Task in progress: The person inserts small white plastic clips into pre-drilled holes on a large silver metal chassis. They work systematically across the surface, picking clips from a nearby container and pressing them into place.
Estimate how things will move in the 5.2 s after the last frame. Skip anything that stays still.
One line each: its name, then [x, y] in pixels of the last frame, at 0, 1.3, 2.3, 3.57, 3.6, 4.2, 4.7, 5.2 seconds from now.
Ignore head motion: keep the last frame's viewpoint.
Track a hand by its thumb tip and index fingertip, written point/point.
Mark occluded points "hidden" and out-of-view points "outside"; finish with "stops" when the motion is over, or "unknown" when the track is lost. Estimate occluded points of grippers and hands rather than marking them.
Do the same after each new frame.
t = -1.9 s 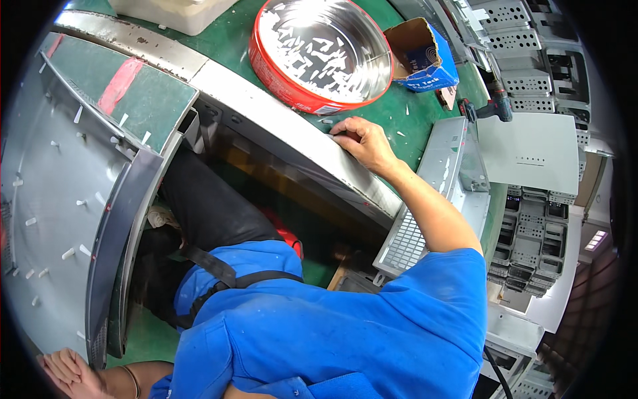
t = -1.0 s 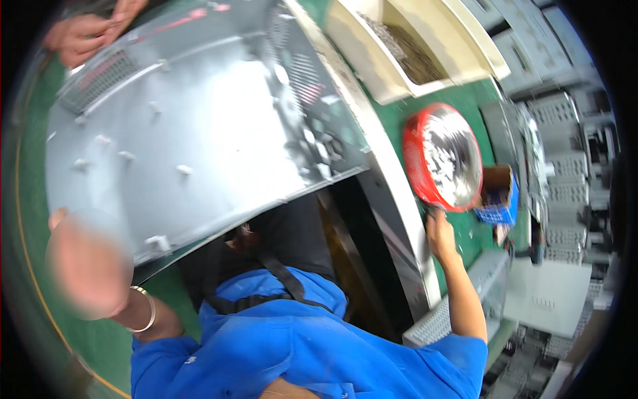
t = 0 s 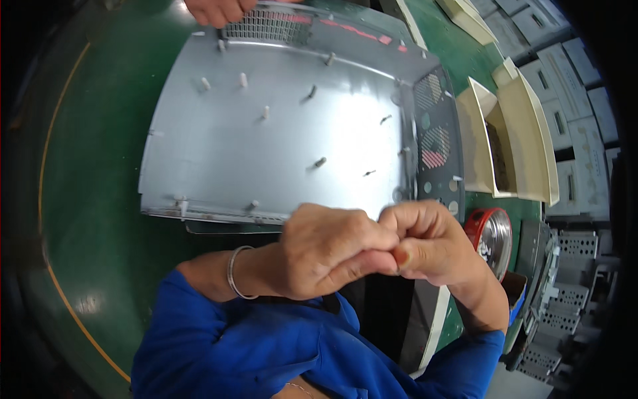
small white plastic clip: hidden hidden hidden [328, 196] [328, 196] [331, 190] [394, 178] [418, 233]
left hand: [391, 274]/[390, 242] [334, 245]/[325, 256] [324, 252]/[324, 257] [336, 225]/[309, 212] [334, 211]/[309, 209] [319, 191]/[317, 208] [342, 227]/[324, 224] [330, 248]/[315, 241]
right hand: [399, 254]/[382, 260] [447, 229]/[444, 232] [445, 231]/[440, 233] [342, 243]/[337, 180] [332, 243]/[330, 181] [348, 193]/[347, 188] [405, 182]/[402, 180] [425, 225]/[423, 228]

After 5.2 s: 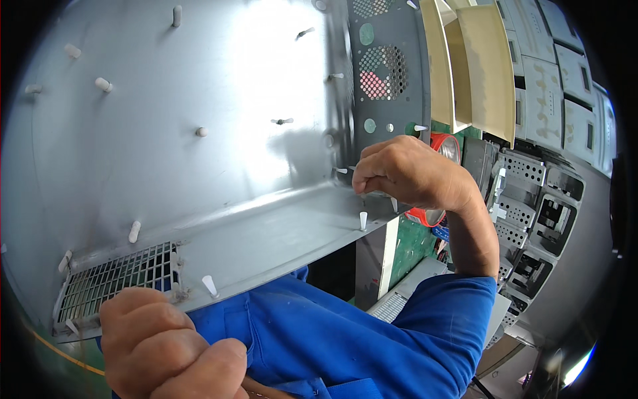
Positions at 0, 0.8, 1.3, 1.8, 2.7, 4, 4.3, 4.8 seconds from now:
left hand: outside/[229, 354] outside/[224, 347] outside/[229, 352] [241, 398]/[213, 340] [248, 371]/[217, 339] [303, 243]/[306, 266] [267, 241]/[276, 257] [249, 233]/[259, 247]
right hand: [369, 182]/[366, 184] [367, 187]/[363, 186] [367, 197]/[365, 197] [421, 135]/[413, 136] [403, 104]/[396, 101] [406, 95]/[396, 91] [413, 104]/[409, 91] [381, 133]/[372, 126]

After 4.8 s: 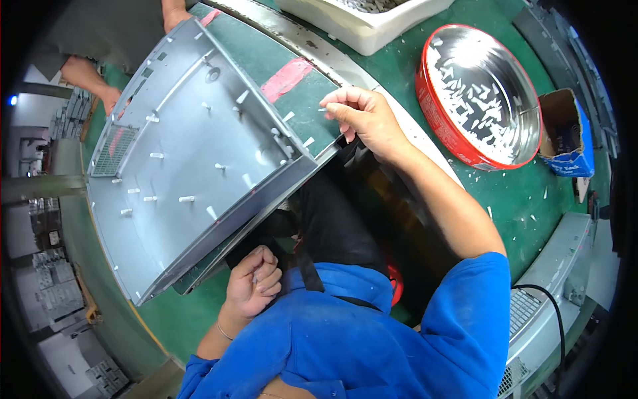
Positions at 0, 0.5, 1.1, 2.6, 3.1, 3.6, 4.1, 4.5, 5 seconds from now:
small white plastic clip: [323, 110] [310, 123] hidden hidden hidden hidden hidden hidden hidden
left hand: [257, 251]/[265, 260] [292, 228]/[303, 239] [242, 284]/[245, 266] [169, 305]/[179, 300] [165, 300]/[174, 294] [165, 298]/[174, 292] [163, 298]/[172, 295] [166, 294]/[174, 293] [168, 293]/[176, 293]
right hand: [329, 106]/[321, 106] [324, 124]/[315, 122] [286, 236]/[281, 221] [244, 292]/[244, 288] [237, 281]/[237, 280] [238, 289]/[237, 287] [152, 323]/[163, 313] [162, 181]/[147, 182] [173, 178]/[157, 175]

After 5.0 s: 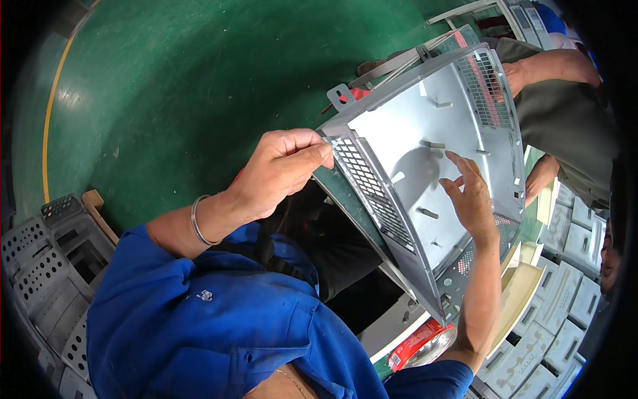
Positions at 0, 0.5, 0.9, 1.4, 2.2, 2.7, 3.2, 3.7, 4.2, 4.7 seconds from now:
large silver metal chassis: [437, 175] [436, 175] [423, 169] [414, 164] [420, 173] [413, 173] [410, 170] [411, 168] [387, 180] [371, 186]
white cylindrical plastic cap: [437, 146] [437, 146] [437, 146] [437, 146] [437, 146] [438, 147] [456, 148] [482, 150] hidden hidden
white cylindrical plastic cap: [341, 130] [341, 130] [341, 130] [341, 130] [341, 130] [341, 130] [341, 130] [341, 130] [341, 130] [427, 104]
left hand: [324, 147]/[325, 166] [323, 145]/[322, 167] [318, 141]/[326, 161] [308, 136]/[309, 144] [313, 139]/[333, 156] [313, 148]/[311, 161] [308, 151]/[313, 147] [272, 127]/[292, 146] [261, 114]/[293, 114] [232, 111]/[271, 124]
right hand: [446, 184]/[450, 155] [443, 183]/[446, 157] [440, 176]/[446, 154] [443, 163]/[456, 150] [433, 154]/[437, 146] [433, 151]/[437, 148] [430, 149]/[438, 154] [476, 155]/[472, 153] [352, 140]/[349, 127] [430, 110]/[414, 112]

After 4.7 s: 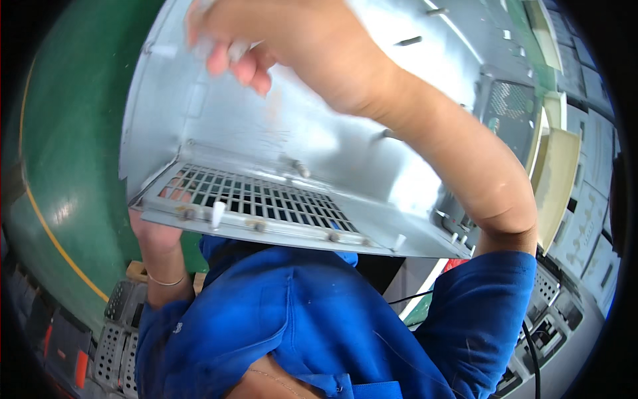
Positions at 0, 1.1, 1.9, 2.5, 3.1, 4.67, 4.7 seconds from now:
large silver metal chassis: [324, 120] [334, 96] [341, 103] [344, 85] [343, 88] [346, 84] [348, 84]
small white plastic clip: hidden [294, 103] [294, 103] [324, 71] [352, 43] hidden hidden
left hand: [127, 185]/[153, 172] [148, 164]/[156, 170] [123, 171]/[127, 186] [147, 171]/[151, 176] [158, 154]/[165, 153] [163, 148]/[169, 150] [162, 147]/[170, 150]
right hand: [229, 41]/[221, 60] [303, 172]/[292, 165] [509, 69]/[488, 59] [300, 104]/[317, 99] [371, 41]/[364, 40] [340, 46]/[360, 51] [339, 46]/[359, 49]

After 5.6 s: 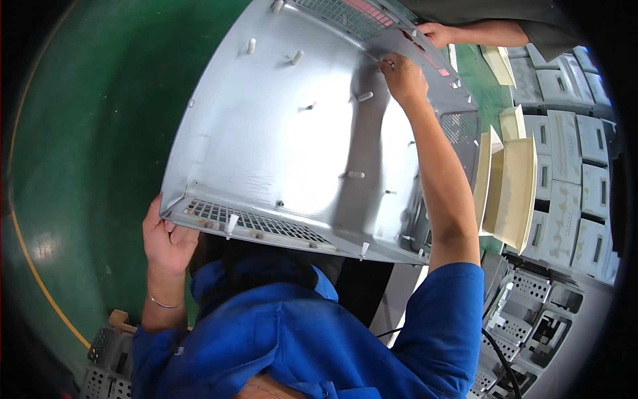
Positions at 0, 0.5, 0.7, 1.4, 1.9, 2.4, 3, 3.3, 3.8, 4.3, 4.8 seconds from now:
left hand: [161, 194]/[166, 203] [170, 194]/[174, 203] [172, 196]/[180, 207] [141, 201]/[150, 209] [103, 213]/[116, 175] [144, 230]/[173, 203] [332, 244]/[373, 215] [326, 236]/[372, 206] [107, 211]/[114, 203] [132, 191]/[138, 184] [135, 191]/[142, 186]
right hand: [380, 63]/[390, 65] [300, 6]/[314, 11] [286, 7]/[299, 7] [384, 25]/[370, 29] [420, 68]/[412, 100] [393, 88]/[385, 90] [344, 283]/[341, 259] [346, 271]/[346, 262] [238, 160]/[231, 156] [210, 177]/[209, 174] [203, 188]/[211, 177]

